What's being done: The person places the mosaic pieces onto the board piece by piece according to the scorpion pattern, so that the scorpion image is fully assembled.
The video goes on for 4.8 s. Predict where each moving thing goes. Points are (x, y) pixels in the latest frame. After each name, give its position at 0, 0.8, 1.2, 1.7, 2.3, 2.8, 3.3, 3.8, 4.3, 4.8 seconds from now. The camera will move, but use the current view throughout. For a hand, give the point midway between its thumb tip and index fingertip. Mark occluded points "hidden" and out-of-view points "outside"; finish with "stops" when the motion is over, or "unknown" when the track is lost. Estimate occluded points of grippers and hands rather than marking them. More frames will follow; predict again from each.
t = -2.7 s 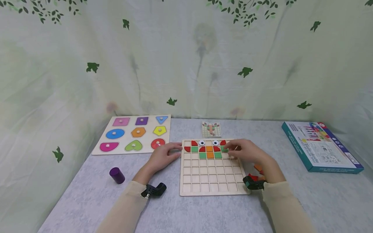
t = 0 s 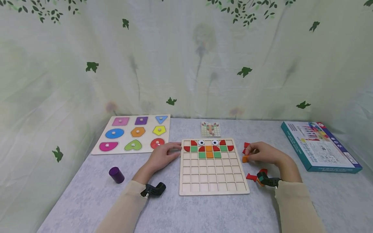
orange square tile: (245, 159) (232, 154) (223, 155) (217, 157) (213, 159) (214, 160) (211, 162) stops
right hand: (240, 158) (226, 152) (219, 155) (210, 158) (208, 160) (208, 160) (206, 162) (208, 159) (207, 162) (220, 150)

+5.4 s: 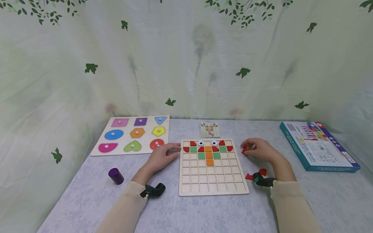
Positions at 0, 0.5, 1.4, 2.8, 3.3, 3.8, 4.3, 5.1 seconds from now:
red quarter-circle tile: (244, 151) (245, 152) (239, 150) (209, 156) (205, 159) (203, 162) stops
right hand: (236, 150) (238, 152) (230, 148) (203, 155) (197, 158) (195, 160) (194, 161) (206, 150)

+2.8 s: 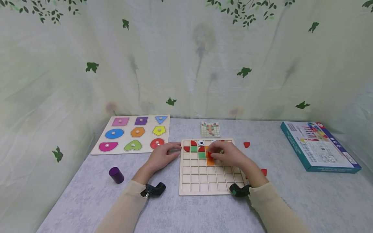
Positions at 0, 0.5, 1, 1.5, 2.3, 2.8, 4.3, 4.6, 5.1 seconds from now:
red quarter-circle tile: (210, 156) (205, 159) (203, 162) stops
right hand: (204, 154) (197, 157) (195, 159) (195, 161) (206, 149) (220, 142) (239, 144) (238, 143) (236, 141)

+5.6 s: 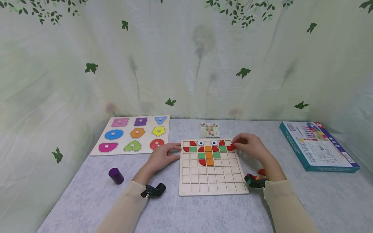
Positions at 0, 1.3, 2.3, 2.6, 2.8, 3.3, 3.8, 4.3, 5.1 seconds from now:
red quarter-circle tile: (233, 146) (220, 160) stops
orange square tile: (261, 177) (261, 177) (261, 177) (261, 177) (261, 177) (261, 177) (261, 177) (260, 180) (249, 165)
red quarter-circle tile: (262, 172) (262, 172) (262, 172) (262, 172) (262, 172) (262, 172) (262, 172) (262, 172) (255, 164)
red triangle tile: (254, 178) (254, 178) (254, 178) (254, 178) (254, 178) (254, 178) (254, 178) (254, 178) (245, 167)
right hand: (228, 143) (214, 160) (212, 161) (213, 157) (215, 154) (232, 161) (244, 171) (250, 178) (241, 166)

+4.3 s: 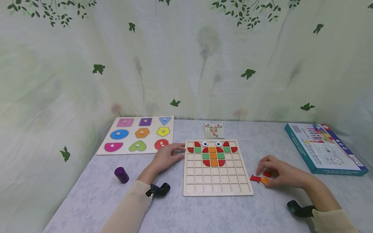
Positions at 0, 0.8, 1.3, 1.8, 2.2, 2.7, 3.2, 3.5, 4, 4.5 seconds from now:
orange square tile: (265, 181) (254, 167) (251, 158) (252, 157) (248, 154) (236, 157) (224, 166) (220, 170) (219, 170) (216, 171)
red quarter-circle tile: (267, 174) (259, 165) (259, 164) stops
red triangle tile: (258, 179) (249, 168) (246, 161) stops
right hand: (254, 179) (246, 167) (243, 159) (244, 158) (240, 155) (228, 159) (217, 168) (212, 172) stops

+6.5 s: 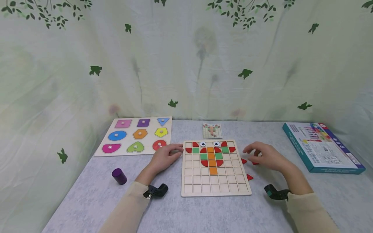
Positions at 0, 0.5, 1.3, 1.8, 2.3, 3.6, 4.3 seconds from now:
red quarter-circle tile: (255, 163) (254, 161) (255, 161) (246, 158) (238, 160) (217, 174) (215, 177)
right hand: (240, 156) (245, 161) (245, 159) (238, 156) (231, 159) (210, 173) (206, 178)

